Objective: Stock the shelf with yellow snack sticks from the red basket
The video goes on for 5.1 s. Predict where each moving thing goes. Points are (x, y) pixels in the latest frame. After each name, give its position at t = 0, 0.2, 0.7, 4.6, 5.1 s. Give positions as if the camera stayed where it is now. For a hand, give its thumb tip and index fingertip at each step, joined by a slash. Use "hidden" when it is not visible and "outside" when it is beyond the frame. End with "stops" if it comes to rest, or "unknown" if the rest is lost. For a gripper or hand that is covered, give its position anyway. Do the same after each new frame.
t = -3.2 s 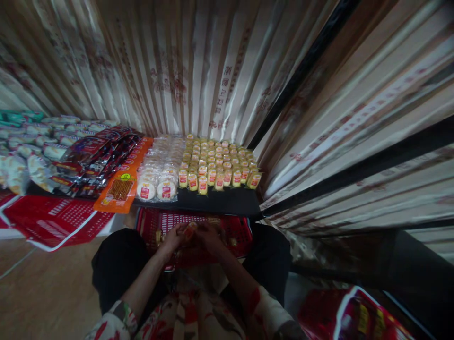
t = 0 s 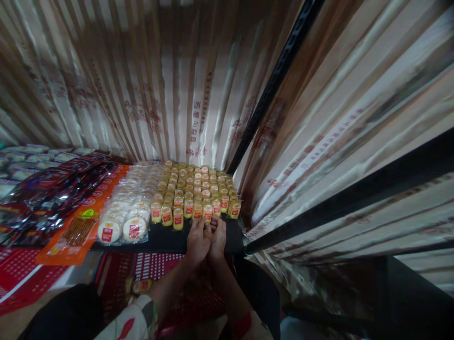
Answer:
yellow snack pack with red label: hidden hidden hidden (159, 268) (182, 263)
left hand: (205, 230)/(206, 219) (202, 234)/(206, 223) (195, 249)/(204, 244) (162, 267)/(162, 262) (181, 262)/(182, 255)

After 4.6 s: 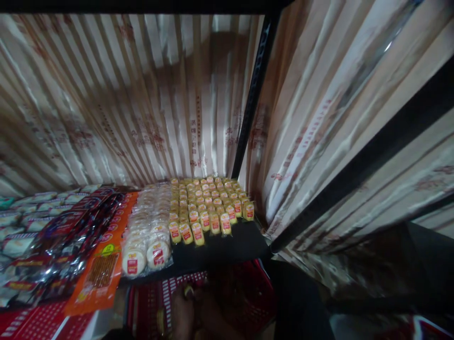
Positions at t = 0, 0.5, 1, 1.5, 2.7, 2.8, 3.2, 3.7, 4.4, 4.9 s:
yellow snack pack with red label: (189, 292) (212, 280) (240, 245) (244, 228) (236, 221) (236, 222) (236, 221) (235, 220) (237, 222) (238, 222)
left hand: (192, 290)/(191, 285) (211, 279)/(209, 271) (234, 255)/(233, 243) (243, 238)/(241, 230) (239, 235)/(237, 226) (240, 236)/(237, 226) (242, 240)/(237, 227) (241, 240)/(237, 228) stops

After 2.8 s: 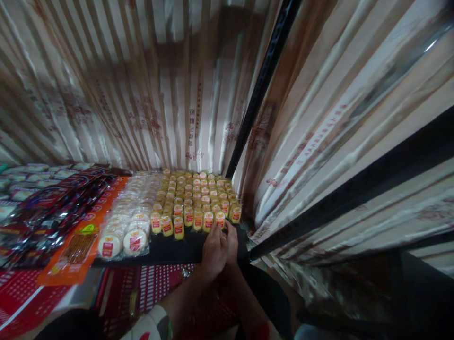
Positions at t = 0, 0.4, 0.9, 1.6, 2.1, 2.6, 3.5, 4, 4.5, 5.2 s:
yellow snack pack with red label: (220, 221) (221, 221) (219, 219) (221, 222) (222, 222) (227, 219) (227, 215) stops
left hand: (221, 236)/(220, 226) (222, 240)/(220, 226) (221, 240)/(220, 227) (220, 243)/(219, 232) (221, 243)/(220, 231) (223, 227)/(223, 215) (223, 215)/(224, 209) (224, 213)/(224, 208) stops
right hand: (222, 232)/(223, 222) (223, 233)/(224, 221) (222, 233)/(223, 221) (222, 233)/(226, 220) (222, 234)/(226, 220) (226, 229)/(233, 221) (230, 228)/(233, 223) (235, 229)/(237, 221) (231, 230)/(235, 217) (230, 231)/(229, 219)

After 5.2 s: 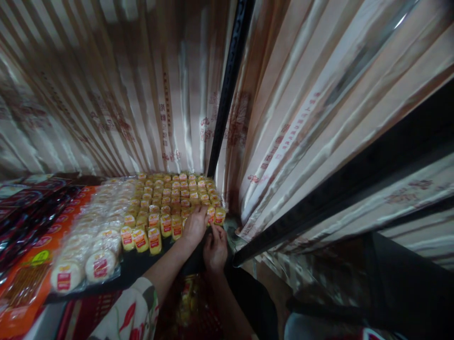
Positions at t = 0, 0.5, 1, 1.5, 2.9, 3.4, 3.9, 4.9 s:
left hand: (207, 215)/(209, 210) (208, 231)/(212, 226) (208, 235)/(211, 227) (207, 234)/(209, 224) (209, 236)/(209, 224) (210, 235)/(211, 224) (211, 236)/(214, 227) (193, 250)/(201, 240)

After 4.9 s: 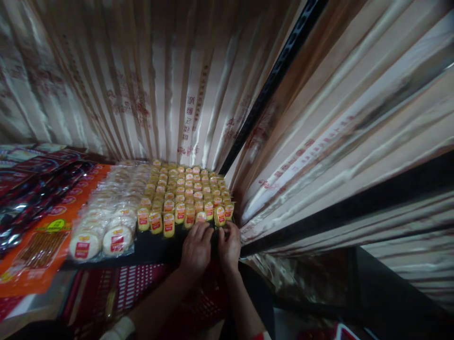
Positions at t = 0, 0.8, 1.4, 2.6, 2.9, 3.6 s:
left hand: (208, 239)/(214, 231) (209, 208)/(213, 199) (206, 207)/(212, 203) (206, 206)/(214, 204) (209, 207)/(214, 202) (218, 221)/(223, 218)
right hand: (223, 228)/(225, 222) (220, 219)/(224, 219) (220, 219)/(221, 220) (220, 219)/(219, 220) (221, 220)/(220, 221) (223, 222)/(221, 225)

